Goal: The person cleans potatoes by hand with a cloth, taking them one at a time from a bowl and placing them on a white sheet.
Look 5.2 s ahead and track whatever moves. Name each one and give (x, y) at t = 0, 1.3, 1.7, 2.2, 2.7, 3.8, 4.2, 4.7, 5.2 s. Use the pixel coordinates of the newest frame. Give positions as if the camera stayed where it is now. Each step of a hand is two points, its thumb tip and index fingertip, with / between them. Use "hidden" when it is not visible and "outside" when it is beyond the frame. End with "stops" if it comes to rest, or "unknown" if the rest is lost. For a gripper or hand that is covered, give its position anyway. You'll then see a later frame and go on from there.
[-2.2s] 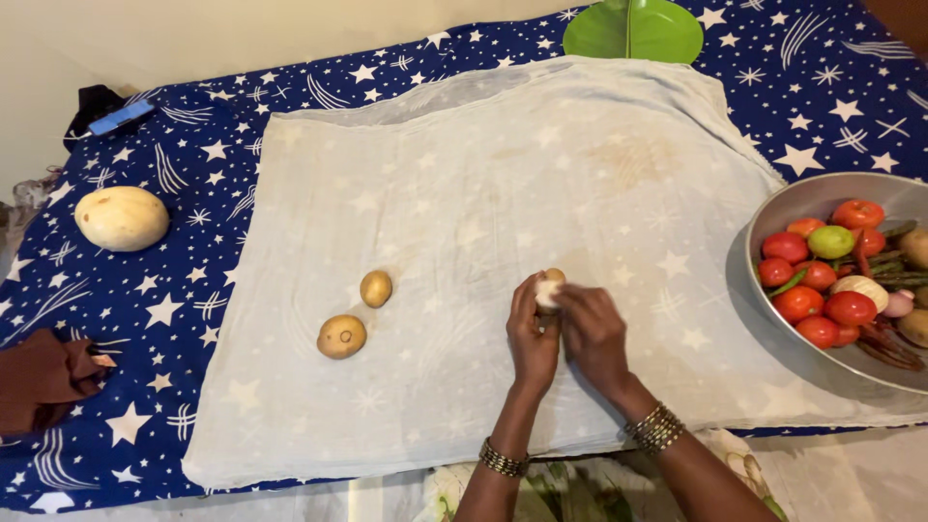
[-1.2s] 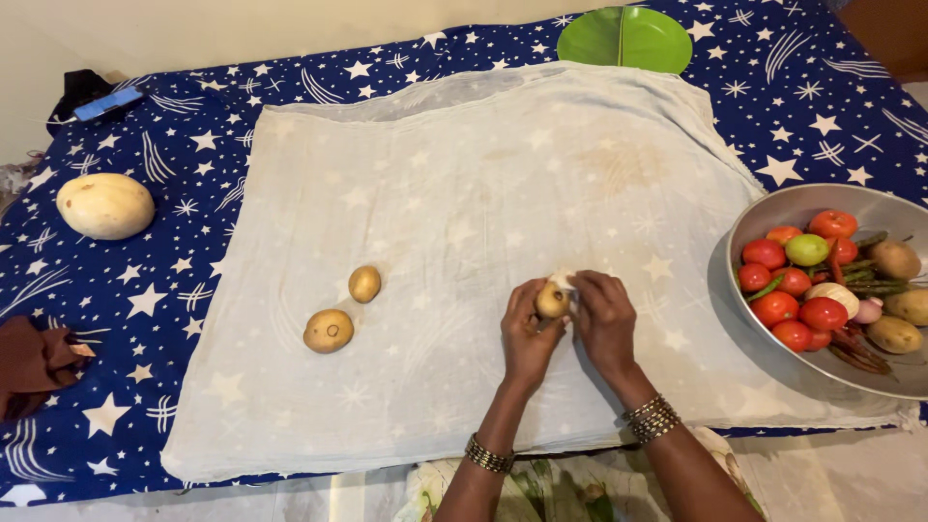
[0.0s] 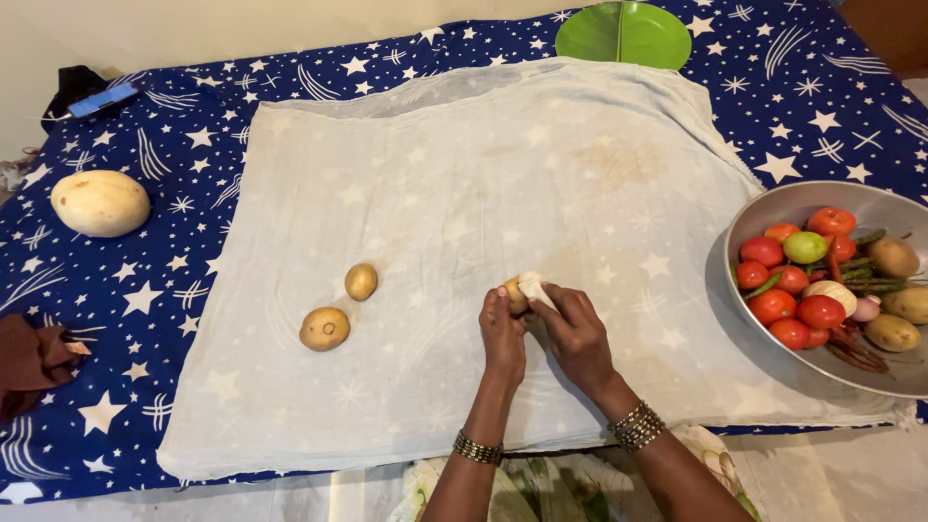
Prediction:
knobby potato: (515, 294) (530, 286) (513, 282) (527, 292) (526, 288) (537, 284) (540, 299) (528, 307) (527, 312)
small white wiping cloth: (534, 289) (552, 288) (549, 293) (537, 288) (532, 292) (564, 288) (579, 279) (558, 289) (568, 291)
left hand: (499, 288)/(519, 287) (531, 296)/(517, 278) (513, 290)/(505, 269) (533, 304)/(530, 271) (534, 308)/(526, 269) (546, 306)/(530, 270) (537, 303)/(529, 269) (556, 310)/(534, 275) (551, 318)/(547, 284)
right hand: (540, 318)/(536, 296) (569, 295)/(556, 278) (559, 311)/(551, 283) (557, 306)/(543, 276) (557, 307)/(544, 282) (563, 295)/(570, 261) (570, 290)/(589, 259) (573, 289)/(576, 267) (600, 274)/(594, 277)

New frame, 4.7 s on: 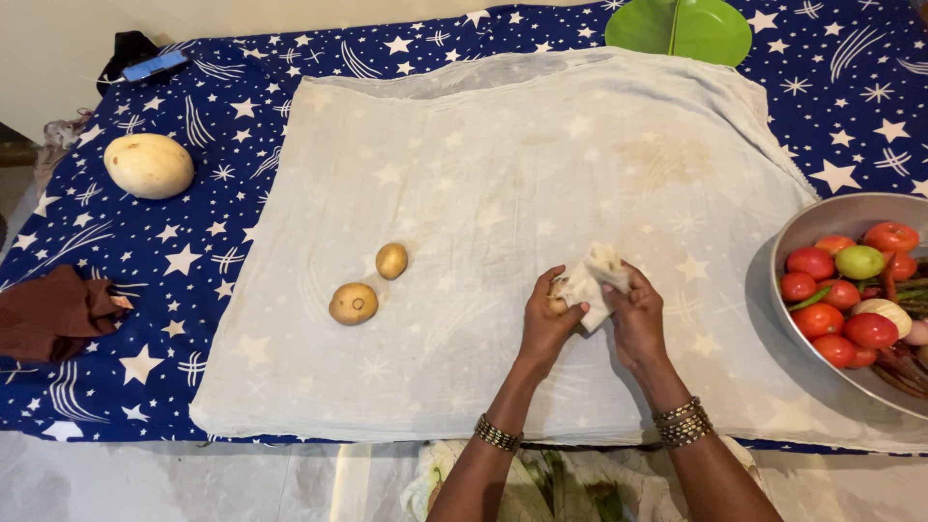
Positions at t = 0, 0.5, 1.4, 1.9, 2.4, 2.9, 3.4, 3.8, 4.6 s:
knobby potato: (560, 300) (558, 305) (575, 305) (532, 271) (579, 298) (547, 266) (551, 274) (550, 276) (537, 270)
small white wiping cloth: (592, 284) (602, 287) (584, 286) (548, 312) (591, 282) (577, 297) (607, 281) (606, 278) (563, 301)
left hand: (588, 305)/(568, 268) (582, 313)/(580, 278) (569, 306)/(566, 266) (525, 278)/(525, 245) (576, 296)/(576, 267) (546, 282)/(539, 248) (547, 278)/(546, 249) (540, 277)/(548, 255) (550, 284)/(535, 252)
right hand: (607, 286)/(611, 263) (636, 272)/(629, 275) (596, 296)/(586, 265) (567, 317)/(541, 291) (603, 295)/(595, 256) (592, 304)/(576, 272) (609, 294)/(609, 265) (609, 293)/(608, 267) (579, 315)/(559, 280)

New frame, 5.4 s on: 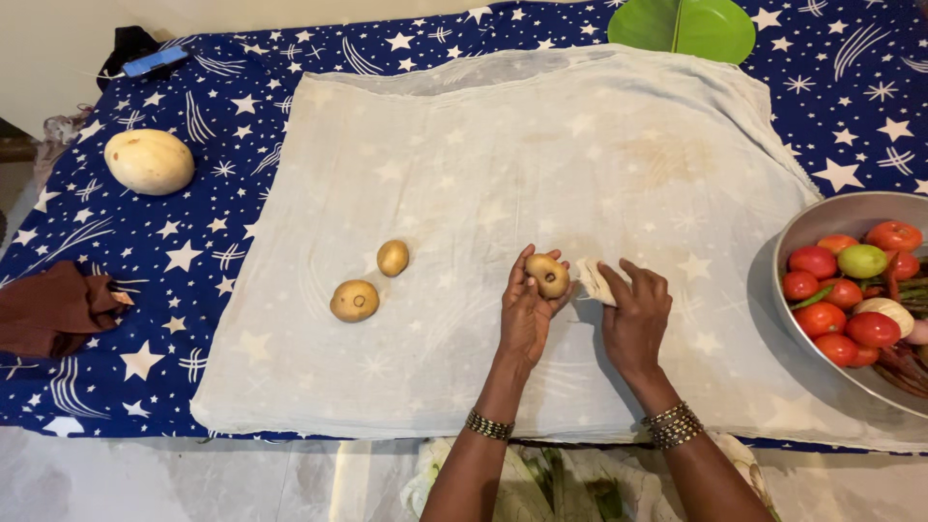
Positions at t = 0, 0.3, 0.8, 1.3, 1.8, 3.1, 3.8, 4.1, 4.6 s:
knobby potato: (548, 274) (557, 270) (554, 279) (575, 289) (573, 286) (559, 276) (554, 275) (553, 276) (549, 266)
small white wiping cloth: (594, 281) (566, 296) (601, 284) (607, 285) (597, 292) (578, 295) (569, 293) (598, 284) (567, 301)
left hand: (535, 273)/(534, 245) (559, 287)/(550, 251) (546, 279)/(544, 251) (574, 291)/(572, 262) (572, 289)/(574, 268) (554, 280)/(565, 264) (543, 274)/(566, 269) (527, 269)/(564, 282) (541, 272)/(551, 254)
right hand: (610, 300)/(599, 265) (585, 311)/(561, 280) (619, 303)/(601, 268) (614, 300)/(606, 263) (597, 300)/(591, 278) (593, 308)/(580, 274) (592, 309)/(569, 278) (613, 301)/(597, 266) (595, 316)/(571, 289)

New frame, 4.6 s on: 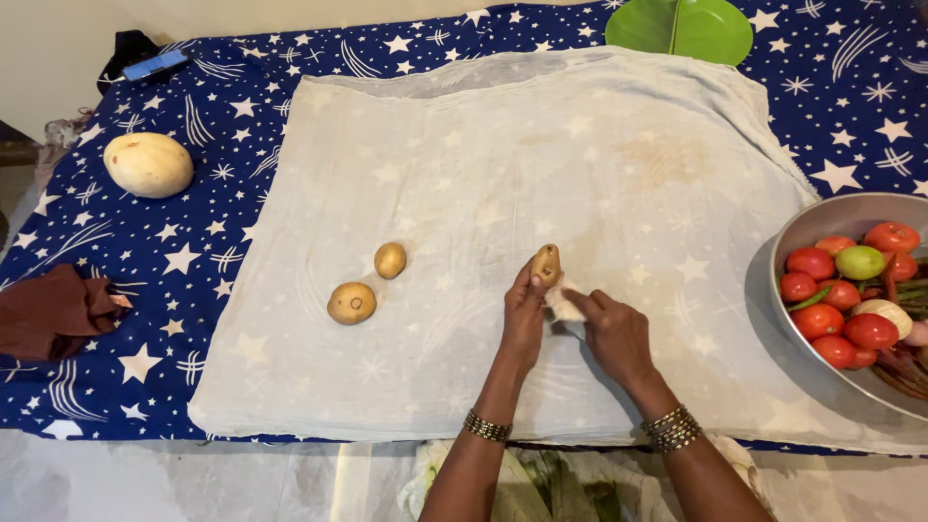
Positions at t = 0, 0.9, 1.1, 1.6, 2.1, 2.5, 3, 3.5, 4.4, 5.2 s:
knobby potato: (545, 267) (547, 277) (546, 277) (575, 277) (545, 270) (568, 294) (569, 285) (569, 276) (560, 295) (552, 277)
small white wiping cloth: (564, 302) (589, 295) (614, 285) (584, 287) (570, 293) (588, 285) (572, 294) (568, 294) (578, 289) (625, 282)
left hand: (538, 273)/(548, 255) (537, 274)/(553, 263) (538, 280)/(554, 263) (577, 305)/(578, 264) (565, 296)/(548, 256) (588, 312)/(570, 273) (583, 318)/(566, 278) (579, 310)/(562, 274) (569, 311)/(567, 272) (568, 288)/(551, 265)
right hand: (591, 316)/(568, 290) (608, 304)/(595, 276) (625, 289)/(623, 266) (606, 306)/(584, 272) (598, 310)/(572, 280) (609, 302)/(591, 269) (587, 313)/(573, 282) (592, 312)/(571, 284) (592, 310)/(580, 280) (634, 299)/(620, 265)

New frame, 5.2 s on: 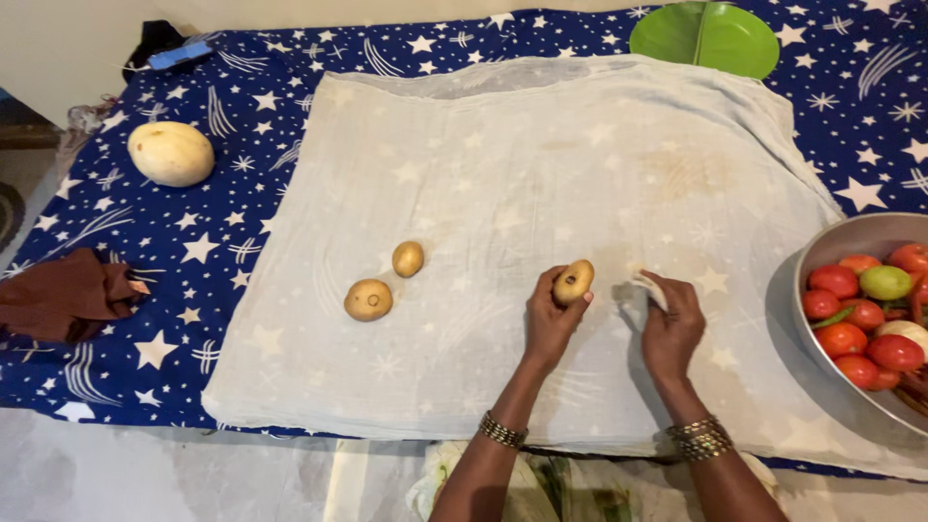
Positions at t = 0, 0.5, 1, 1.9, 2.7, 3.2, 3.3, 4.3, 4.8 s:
knobby potato: (573, 281) (577, 282) (575, 273) (539, 265) (569, 268) (573, 280) (591, 272) (593, 290) (591, 283)
small white wiping cloth: (647, 289) (599, 270) (626, 274) (556, 305) (578, 292) (603, 284) (577, 294) (619, 279) (621, 276)
left hand: (589, 293)/(572, 269) (561, 273)/(584, 281) (555, 265)/(578, 264) (532, 265)/(536, 250) (555, 273)/(565, 263) (557, 270)/(575, 264) (581, 283)/(588, 270) (598, 306)/(596, 271) (598, 295)/(590, 269)
right hand: (656, 307)/(643, 271) (624, 294)/(599, 258) (650, 296)/(626, 262) (581, 315)/(556, 290) (600, 312)/(582, 280) (624, 303)/(609, 268) (594, 307)/(582, 278) (625, 294)/(624, 269) (629, 290)/(623, 264)

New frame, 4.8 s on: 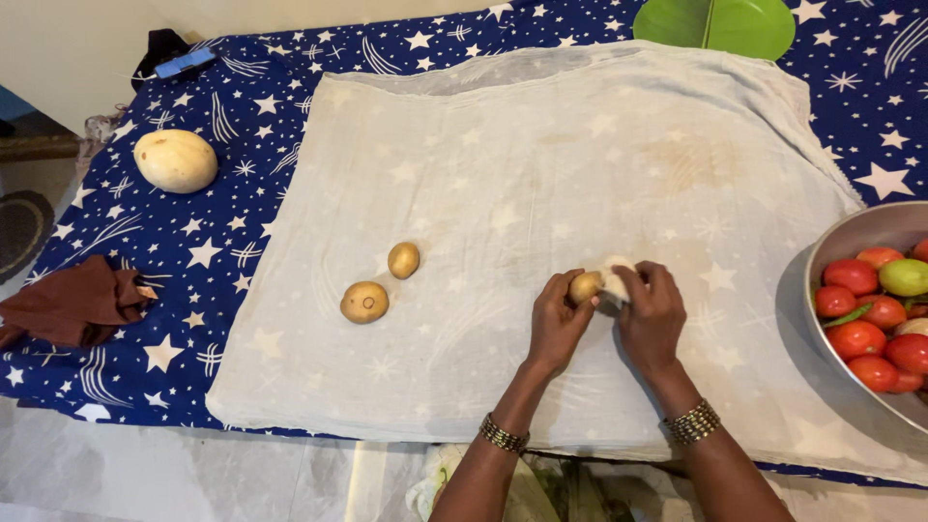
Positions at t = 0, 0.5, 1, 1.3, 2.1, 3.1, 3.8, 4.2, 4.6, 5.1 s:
knobby potato: (586, 287) (567, 272) (573, 267) (568, 270) (577, 273) (577, 269) (582, 270) (592, 284) (584, 268) (591, 268)
small white wiping cloth: (616, 280) (606, 280) (582, 293) (613, 277) (615, 282) (614, 283) (599, 289) (616, 280) (589, 293) (583, 296)
left hand: (593, 300)/(585, 273) (569, 279)/(572, 271) (550, 274)/(571, 266) (543, 270)/(568, 265) (555, 275)/(572, 262) (573, 284)/(569, 258) (586, 301)/(579, 258) (596, 309)/(592, 261) (585, 306)/(583, 260) (583, 309)/(588, 261)
right hand: (625, 294)/(618, 268) (626, 302)/(607, 270) (603, 308)/(580, 281) (637, 299)/(618, 266) (635, 301)/(621, 266) (633, 301)/(618, 267) (615, 304)/(595, 273) (630, 303)/(612, 265) (606, 309)/(585, 281) (607, 310)/(584, 281)

